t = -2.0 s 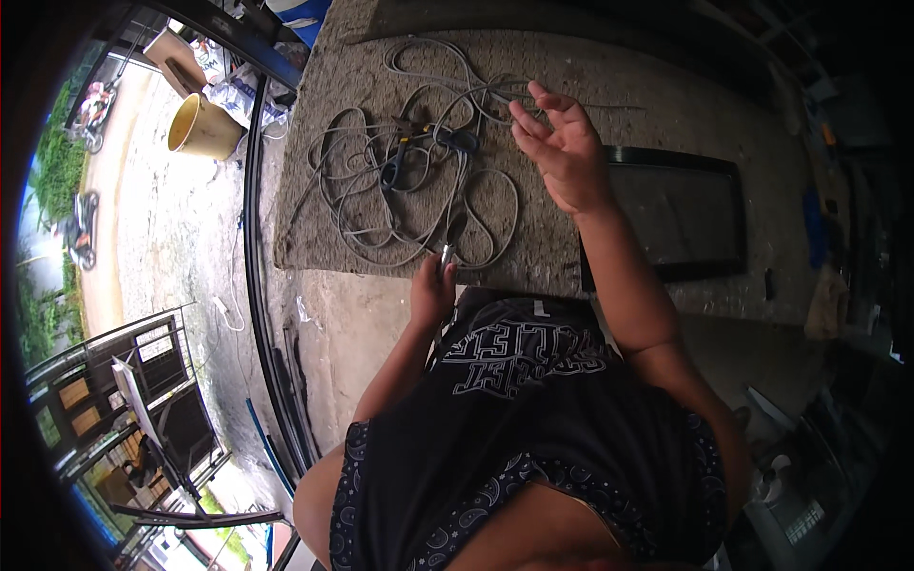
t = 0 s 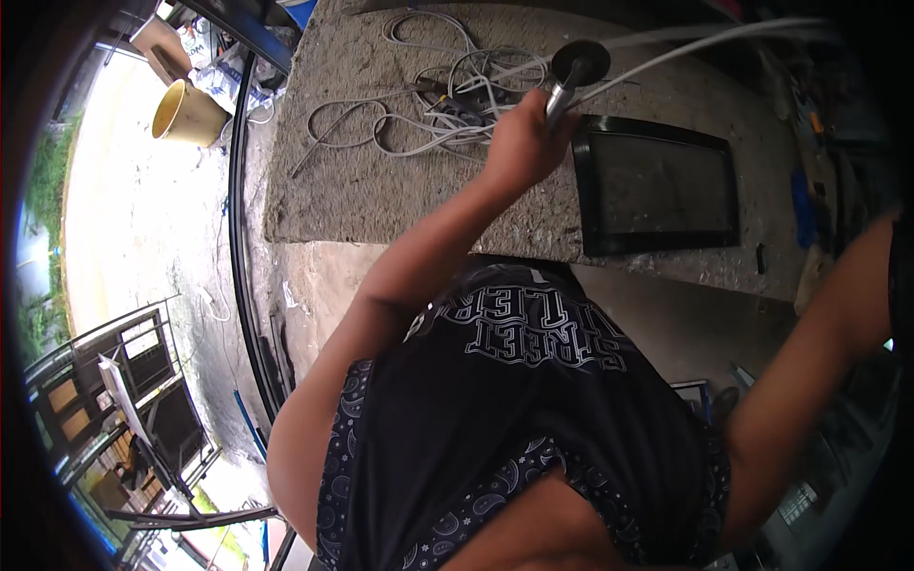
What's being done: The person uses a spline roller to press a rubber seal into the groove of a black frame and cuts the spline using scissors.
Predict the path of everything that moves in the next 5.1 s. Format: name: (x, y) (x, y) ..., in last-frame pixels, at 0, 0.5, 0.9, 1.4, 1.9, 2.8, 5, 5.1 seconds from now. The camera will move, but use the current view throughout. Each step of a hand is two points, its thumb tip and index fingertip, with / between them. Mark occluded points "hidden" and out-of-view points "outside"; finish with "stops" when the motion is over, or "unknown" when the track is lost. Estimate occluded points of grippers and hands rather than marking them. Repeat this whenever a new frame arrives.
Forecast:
metal spline roller with black wheel: (566, 86) hidden hidden hidden (318, 12) hidden outside outside
grey rubber spline cord: (464, 107) (515, 73) (510, 93) (434, 157) (477, 135) (657, 95) (658, 102) (501, 64)

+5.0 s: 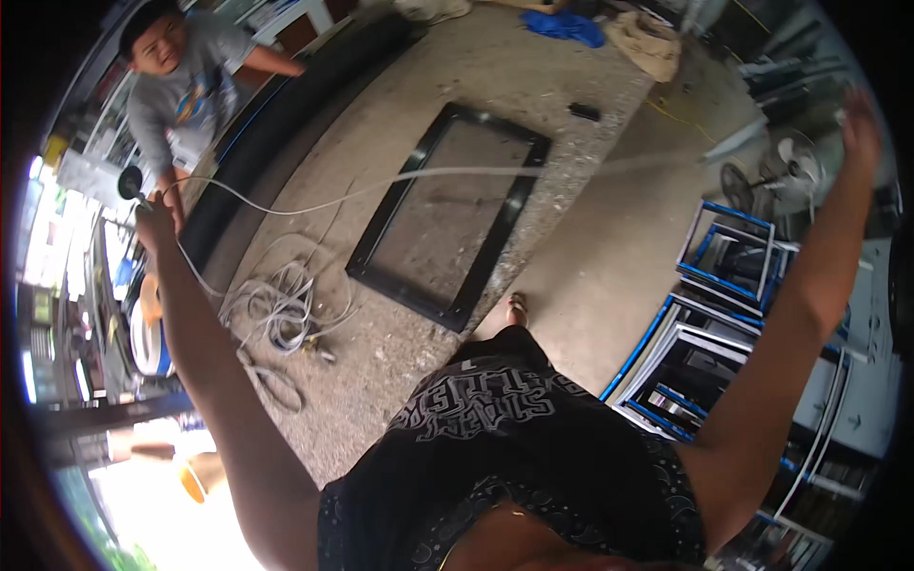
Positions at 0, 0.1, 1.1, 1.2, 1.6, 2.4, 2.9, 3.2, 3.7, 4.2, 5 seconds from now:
metal spline roller with black wheel: (137, 193) (157, 164) (400, 321) (415, 322) (435, 327) (437, 329) (440, 326) (442, 329) (442, 328) (442, 324) (455, 302)
grey rubber spline cord: (278, 303) (283, 299) (281, 307) (284, 306) (287, 296) (290, 298) (286, 301) (287, 295) (306, 269) (322, 241) (336, 219)
left hand: (167, 187)/(158, 205) (180, 161)/(173, 179) (408, 338)/(412, 342) (417, 334)/(421, 338) (435, 334)/(429, 337) (435, 331)/(433, 338) (438, 336)/(436, 335) (434, 342)/(431, 343) (438, 334)/(427, 343) (442, 332)/(435, 335) (455, 317)/(451, 313)

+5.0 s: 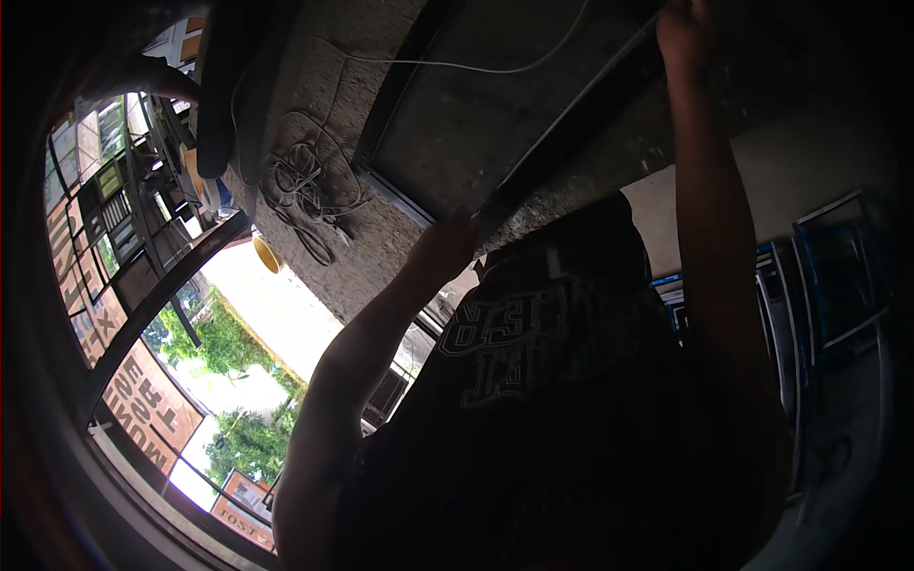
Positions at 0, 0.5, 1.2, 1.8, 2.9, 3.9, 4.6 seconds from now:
metal spline roller with black wheel: (473, 217) (469, 218) (489, 198) (506, 171) (589, 78) (584, 88) (599, 73)
grey rubber spline cord: (297, 180) (297, 174) (296, 183) (303, 190) (315, 185) (312, 197) (308, 201)
left hand: (464, 239)/(465, 229) (463, 237)/(467, 222) (484, 212)/(490, 197) (505, 186)/(507, 170) (580, 103)/(571, 114) (578, 100)/(563, 103) (594, 81)/(567, 82)
right hand: outside outside outside outside outside outside (695, 41)/(691, 38)

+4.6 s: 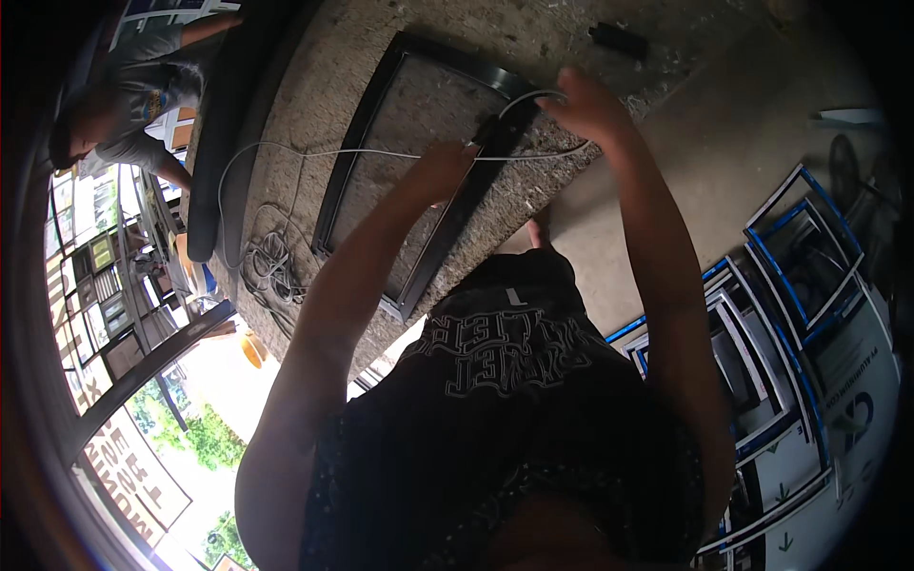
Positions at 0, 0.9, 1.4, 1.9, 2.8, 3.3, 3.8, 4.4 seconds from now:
metal spline roller with black wheel: (480, 140) (486, 125) (488, 121) (497, 114) (493, 122) (353, 323) (348, 318) (343, 329)
grey rubber spline cord: (271, 266) (272, 260) (268, 272) (270, 266) (268, 284) (263, 292) (247, 341) (268, 284)
left hand: (473, 147)/(459, 154) (487, 138)/(463, 158) (494, 130)/(468, 152) (500, 135)/(473, 147) (497, 127)/(478, 128) (365, 330)/(361, 330) (360, 329)/(356, 324) (364, 307)/(362, 303)
right hand: (550, 85)/(553, 85) (532, 83)/(532, 82) (530, 99)/(535, 99) (480, 219)/(481, 177) (477, 215)/(473, 173) (397, 232)/(410, 225) (148, 378)/(145, 371) (485, 279)/(492, 273)

